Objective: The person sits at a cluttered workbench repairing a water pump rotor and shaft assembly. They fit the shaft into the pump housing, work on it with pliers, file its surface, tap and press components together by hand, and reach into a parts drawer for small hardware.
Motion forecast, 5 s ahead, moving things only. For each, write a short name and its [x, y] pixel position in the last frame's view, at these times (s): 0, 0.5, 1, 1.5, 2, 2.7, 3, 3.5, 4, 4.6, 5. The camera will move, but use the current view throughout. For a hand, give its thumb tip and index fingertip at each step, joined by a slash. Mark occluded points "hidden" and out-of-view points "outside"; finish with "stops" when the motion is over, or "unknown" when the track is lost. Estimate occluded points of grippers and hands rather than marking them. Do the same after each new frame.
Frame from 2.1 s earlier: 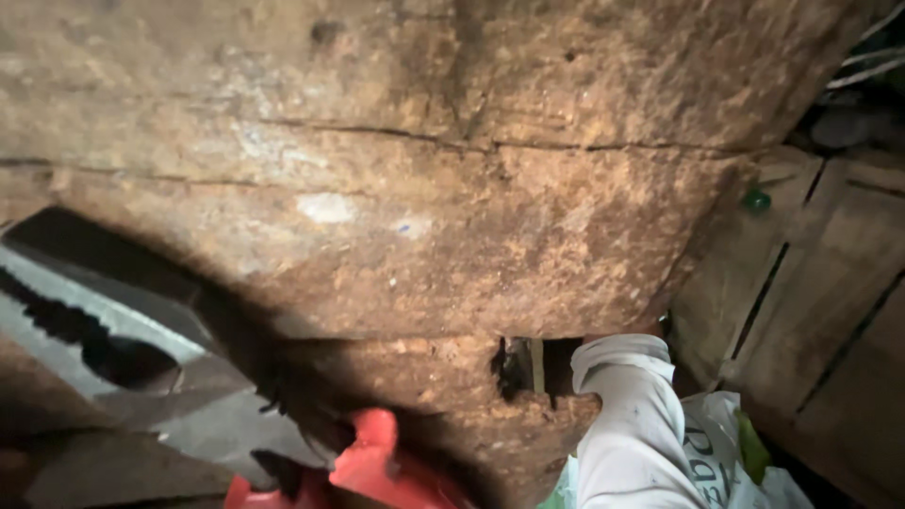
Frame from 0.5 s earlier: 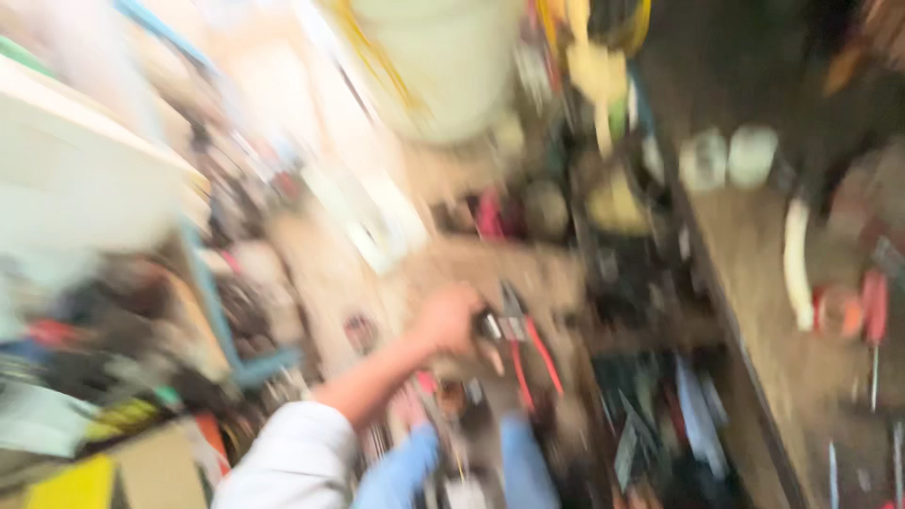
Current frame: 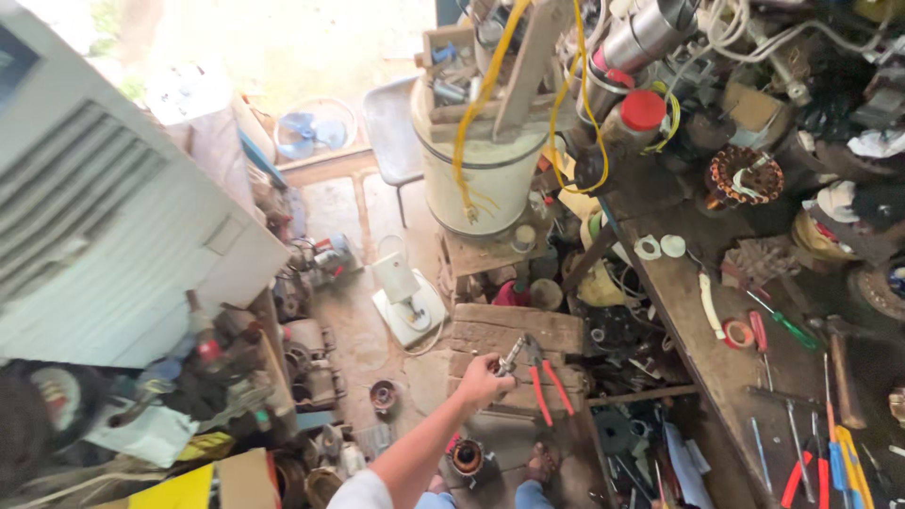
metal rotor and shaft assembly: [505, 363] [460, 399] [434, 435] [442, 438] [454, 451] [450, 452] [439, 439] [431, 452] [426, 456] [481, 446] [508, 417]
small yellow-handled screwdriver with red shaft: hidden [511, 475] [458, 475] [470, 478] [480, 480] [474, 487] [472, 485] [470, 483] [468, 482] [517, 454] [536, 444]
left hand: [517, 381]/[505, 373] [472, 412]/[462, 384] [450, 441]/[430, 407] [449, 451]/[437, 416] [450, 473]/[443, 434] [447, 465]/[443, 427] [433, 452]/[429, 413] [420, 470]/[416, 431] [425, 482]/[422, 437] [479, 465]/[478, 419] [512, 429]/[516, 401]
right hand: [654, 471]/[650, 456] [538, 507]/[530, 478] [483, 508]/[463, 483] outside/[471, 479] outside/[485, 486] outside/[486, 492] outside/[462, 462] outside/[450, 477] [480, 508]/[455, 479] [518, 495]/[505, 467] [525, 433]/[525, 419]

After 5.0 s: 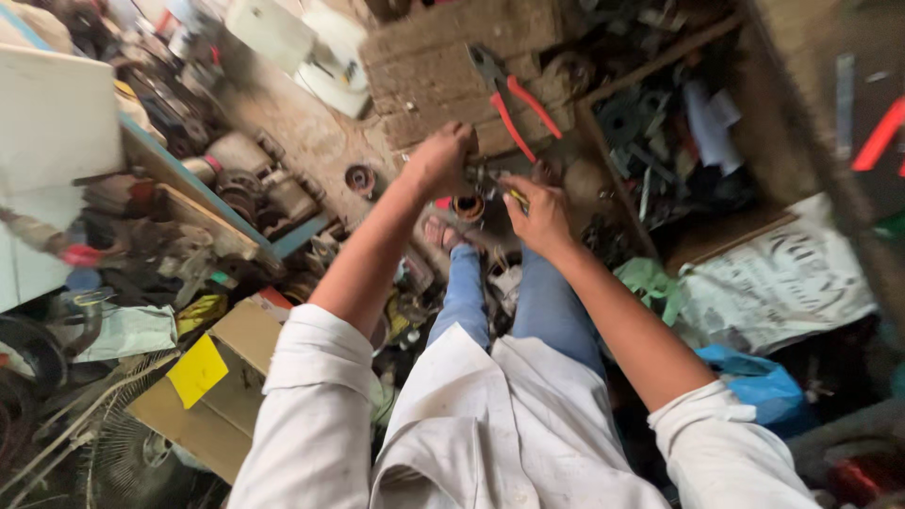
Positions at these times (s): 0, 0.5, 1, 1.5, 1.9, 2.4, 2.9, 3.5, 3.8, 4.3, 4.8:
metal rotor and shaft assembly: [475, 173] [471, 167] [473, 155] [474, 153] [474, 161] [476, 159] [478, 175] [480, 170] [482, 159] [459, 146] [469, 157]
small yellow-handled screwdriver with red shaft: [515, 195] [513, 178] hidden hidden hidden hidden hidden hidden [500, 180] [514, 163] [491, 143]
left hand: [483, 184]/[479, 148] [475, 184]/[476, 144] [473, 173]/[477, 145] [476, 170]/[478, 140] [472, 179]/[480, 149] [475, 176]/[477, 151] [473, 192]/[480, 163] [485, 187]/[487, 158] [487, 177]/[486, 147] [480, 157]/[459, 134] [480, 168]/[468, 142]
right hand: [498, 188]/[495, 169] [505, 174]/[501, 161] [513, 167]/[501, 151] [497, 172]/[493, 155] [519, 171]/[503, 157] [509, 172]/[501, 166] [527, 183]/[508, 170] [510, 187]/[503, 174] [501, 186]/[494, 179] [510, 170]/[510, 150] [507, 165]/[496, 141]

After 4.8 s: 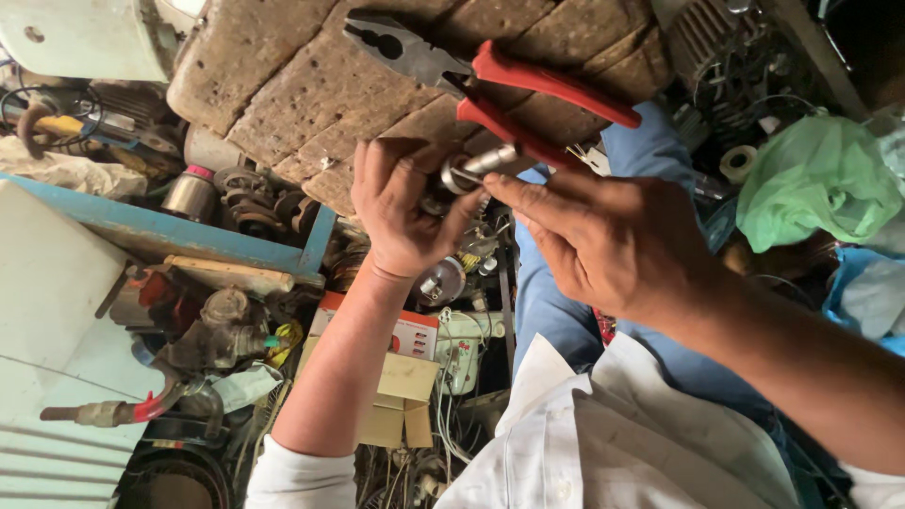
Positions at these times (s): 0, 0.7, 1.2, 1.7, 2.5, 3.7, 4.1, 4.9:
metal rotor and shaft assembly: [458, 175] [496, 184] [487, 184] [478, 174] [496, 209] outside outside outside
small yellow-handled screwdriver with red shaft: [484, 181] hidden hidden [522, 194] hidden outside outside hidden
left hand: [485, 186]/[447, 143] [507, 199]/[492, 148] [497, 201]/[489, 145] [499, 191]/[484, 136] [525, 233]/[493, 179] outside outside outside
right hand: [527, 214]/[491, 177] [578, 231]/[533, 198] [569, 215]/[524, 186] [542, 211]/[510, 193] [569, 247]/[539, 220] outside outside outside

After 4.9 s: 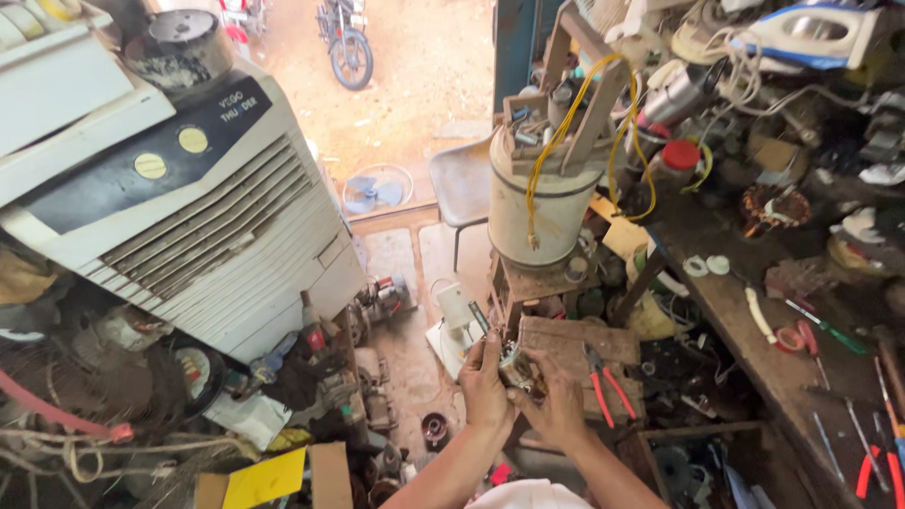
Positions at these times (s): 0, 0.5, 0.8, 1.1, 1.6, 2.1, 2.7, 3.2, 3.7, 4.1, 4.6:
metal rotor and shaft assembly: [516, 368] [551, 384] [559, 405] [563, 413] [554, 400] [502, 394] [527, 416] [614, 370] [573, 370] [555, 342] [558, 354]
small yellow-handled screwdriver with red shaft: hidden hidden hidden hidden hidden hidden [884, 436] outside stops
left hand: [493, 339]/[506, 339] [537, 384]/[565, 366] [544, 431]/[583, 408] [548, 429]/[593, 409] [543, 399]/[555, 369] [510, 404]/[515, 394] [548, 432]/[534, 402] [602, 380]/[597, 347] [571, 378]/[558, 347] [555, 350]/[541, 326] [568, 381]/[560, 344]
right hand: [506, 393]/[524, 353] [586, 385]/[541, 361] [572, 404]/[536, 369] [547, 423]/[535, 381] [565, 410]/[537, 383] [612, 401]/[614, 398] [848, 425]/[863, 441] [593, 359]/[615, 377] [561, 367]/[575, 360] [548, 327]/[557, 339] [548, 346]/[563, 354]

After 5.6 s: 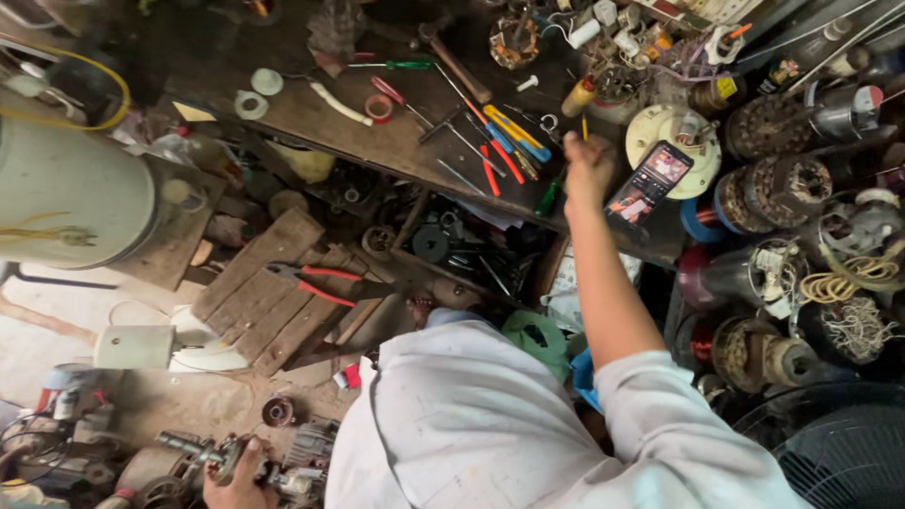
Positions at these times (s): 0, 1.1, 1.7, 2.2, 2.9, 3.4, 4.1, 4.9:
metal rotor and shaft assembly: [231, 458] [288, 381] [286, 405] [282, 414] [290, 410] [290, 417] [270, 423] [276, 418]
yellow oil bottle with red cap: [578, 96] hidden [238, 398] [242, 389] [255, 389] [273, 378] [270, 398] [255, 402]
left hand: [259, 442]/[250, 441] [317, 380]/[276, 363] [305, 406]/[259, 391] [300, 415]/[250, 400] [309, 410]/[261, 397] [309, 416]/[261, 406] [311, 429]/[254, 407] [314, 424]/[261, 404]

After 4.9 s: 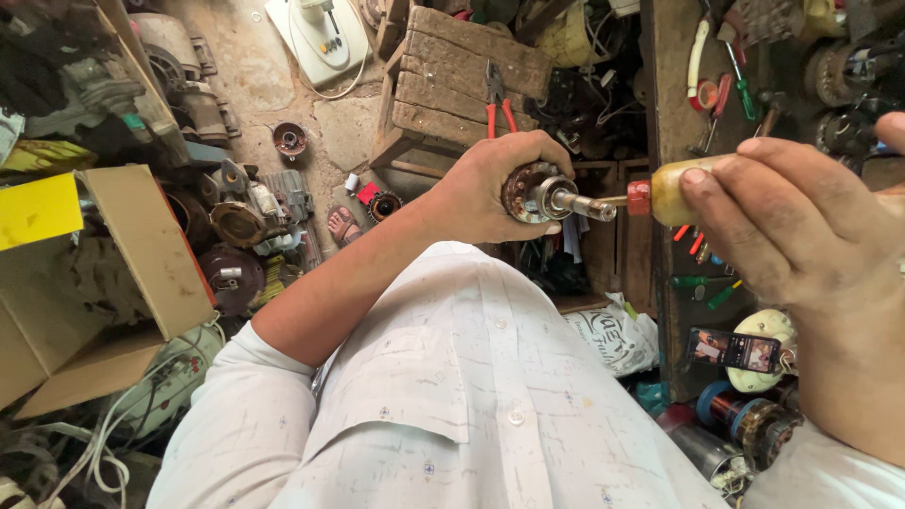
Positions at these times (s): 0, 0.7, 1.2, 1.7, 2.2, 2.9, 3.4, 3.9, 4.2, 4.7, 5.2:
metal rotor and shaft assembly: [544, 195] [544, 202] [516, 193] [432, 147] [447, 125] [441, 123] [329, 181] [352, 166] [365, 154] [361, 151] [350, 167]
red-handled pliers: [498, 102] [498, 102] [498, 102] [498, 102] [498, 102] [498, 102] [499, 113] [489, 117] [426, 162] [411, 170] [490, 200]
yellow oil bottle with red cap: [677, 192] [678, 193] [651, 221] [769, 266] [781, 239] [781, 239] hidden hidden hidden hidden hidden
left hand: [551, 229]/[563, 177] [553, 235]/[563, 182] [531, 230]/[538, 177] [455, 182]/[451, 141] [482, 153]/[455, 116] [461, 153]/[453, 121] [354, 204]/[339, 195] [372, 196]/[345, 180] [378, 176]/[354, 160] [373, 180]/[359, 166] [364, 185]/[372, 184]
right hand: [704, 187]/[684, 178] [702, 195]/[689, 177] [612, 221]/[649, 202] [770, 246]/[793, 262] [761, 205]/[777, 221] [491, 159]/[497, 161] [475, 147]/[515, 123] [488, 146]/[483, 148] [464, 206]/[448, 208] [448, 196]/[436, 200] [456, 195]/[438, 186]

